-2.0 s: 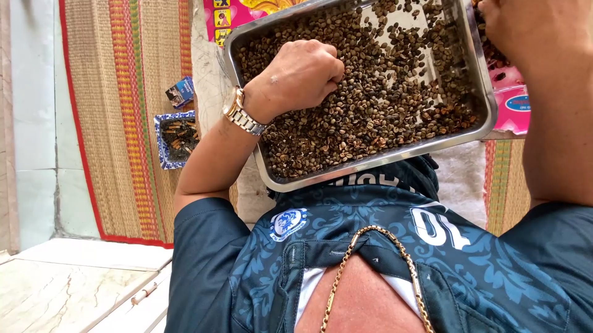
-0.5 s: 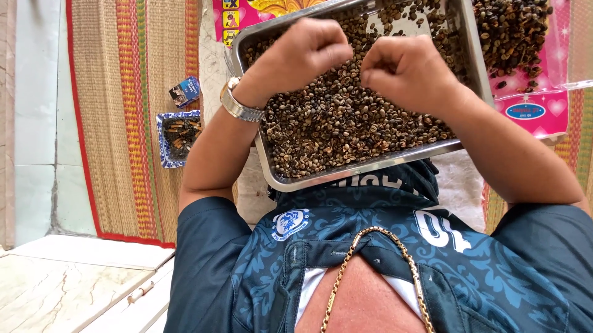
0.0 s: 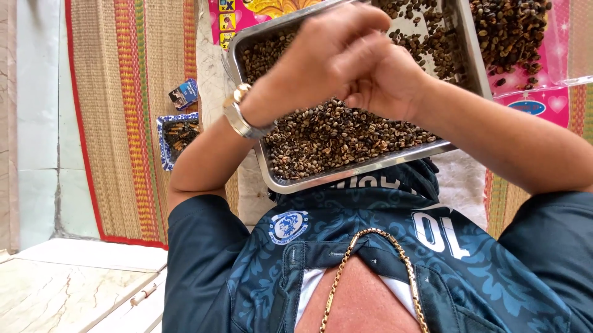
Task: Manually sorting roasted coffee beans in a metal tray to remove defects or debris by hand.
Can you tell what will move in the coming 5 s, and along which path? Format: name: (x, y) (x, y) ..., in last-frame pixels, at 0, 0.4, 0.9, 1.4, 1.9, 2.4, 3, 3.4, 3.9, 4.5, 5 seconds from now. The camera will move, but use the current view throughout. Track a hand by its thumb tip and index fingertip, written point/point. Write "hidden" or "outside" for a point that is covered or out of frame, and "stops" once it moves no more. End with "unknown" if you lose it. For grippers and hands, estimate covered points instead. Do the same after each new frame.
left hand: (377, 40)/(388, 27) (349, 11)/(316, 48) (335, 86)/(339, 74) (330, 77)/(337, 81) (333, 83)/(334, 79) (323, 78)/(327, 79) (326, 71)/(329, 73) (328, 72)/(332, 66) (323, 67)/(327, 75) (327, 91)/(332, 74) (317, 74)/(321, 77)
right hand: (339, 47)/(328, 60) outside outside (374, 96)/(383, 84) (366, 81)/(363, 76) (370, 80)/(364, 75) (368, 80)/(360, 75) (369, 79)/(357, 77) (370, 80)/(356, 79) (375, 70)/(362, 72) (372, 79)/(357, 81)

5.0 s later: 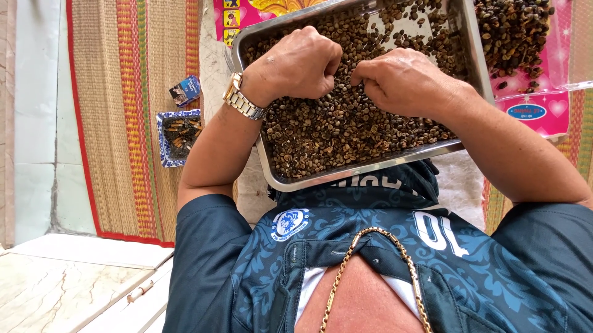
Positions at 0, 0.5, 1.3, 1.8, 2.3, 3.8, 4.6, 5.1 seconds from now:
small bunch of dark coffee beans: hidden hidden (328, 45) (333, 47) hidden (337, 63) hidden hidden
left hand: (320, 74)/(324, 77) (337, 110)/(333, 85) (354, 58)/(363, 43) (355, 53)/(358, 47) (332, 88)/(335, 86) (360, 76)/(361, 71) (343, 92)/(345, 81) (322, 102)/(327, 99)
right hand: (375, 81)/(359, 82) (371, 71)/(357, 70) (364, 64)/(358, 60) (389, 39)/(385, 31) (485, 6)/(475, 1) (365, 52)/(348, 69) (497, 14)/(480, 4) (343, 144)/(342, 127)

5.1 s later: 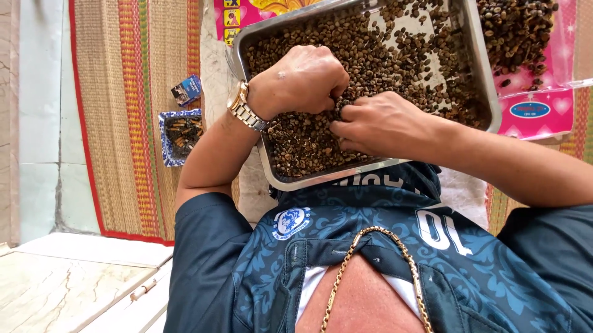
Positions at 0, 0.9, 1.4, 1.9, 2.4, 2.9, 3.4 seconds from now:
left hand: (321, 100)/(326, 98) (331, 81)/(338, 83) (335, 74)/(337, 77) (338, 62)/(342, 63) (341, 63)/(343, 53) (340, 64)/(339, 63) (324, 81)/(326, 84)
right hand: (343, 143)/(341, 125) (357, 98)/(351, 90) (351, 126)/(345, 118) (357, 94)/(355, 72) (354, 97)/(357, 92) (401, 69)/(418, 58) (358, 88)/(358, 81)

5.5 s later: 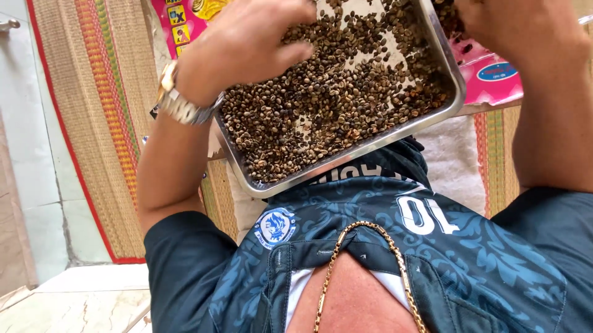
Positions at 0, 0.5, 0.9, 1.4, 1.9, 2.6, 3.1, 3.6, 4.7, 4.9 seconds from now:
left hand: (304, 46)/(309, 14) (262, 90)/(271, 49) (254, 90)/(264, 54) (293, 91)/(293, 94) (295, 41)/(313, 25) (266, 35)/(277, 17) (277, 71)/(279, 64) (294, 51)/(299, 54) (294, 54)/(299, 58) (271, 15)/(270, 21)

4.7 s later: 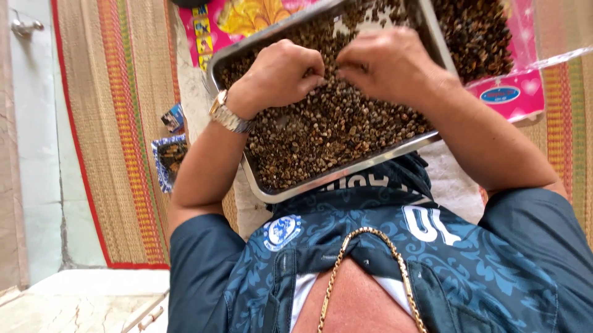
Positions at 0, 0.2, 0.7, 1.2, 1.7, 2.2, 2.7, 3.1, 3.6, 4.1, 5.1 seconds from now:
left hand: (313, 74)/(317, 78) (296, 38)/(295, 44) (306, 93)/(313, 86) (321, 80)/(322, 83) (297, 59)/(306, 50) (302, 70)/(301, 65) (315, 64)/(321, 64) (314, 66)/(317, 68) (299, 60)/(297, 61) (296, 71)/(299, 68) (341, 64)/(347, 54)
right hand: (344, 66)/(344, 66) (327, 123)/(324, 103) (337, 82)/(338, 81) (377, 8)/(368, 1) (364, 28)/(359, 22) (343, 51)/(340, 54) (370, 18)/(380, 36) (367, 16)/(367, 32) (355, 59)/(355, 59) (356, 41)/(357, 43) (332, 34)/(314, 55)

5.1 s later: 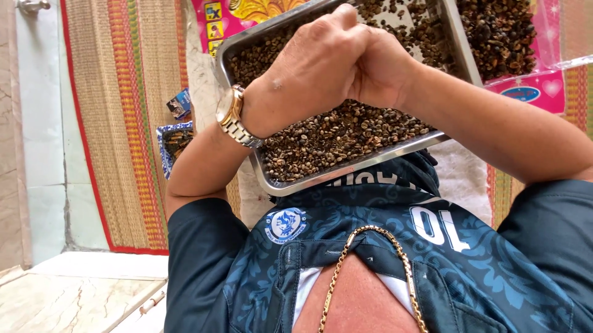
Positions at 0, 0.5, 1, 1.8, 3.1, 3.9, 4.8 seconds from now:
left hand: (353, 56)/(360, 45) (300, 42)/(307, 34) (296, 74)/(305, 75) (307, 88)/(311, 77) (290, 34)/(297, 35) (303, 33)/(304, 34) (297, 61)/(299, 59)
right hand: (344, 23)/(325, 46) outside/(394, 14) (392, 24)/(390, 17) (374, 19)/(380, 25) (331, 36)/(334, 37) (339, 29)/(334, 21) (337, 31)/(346, 34)

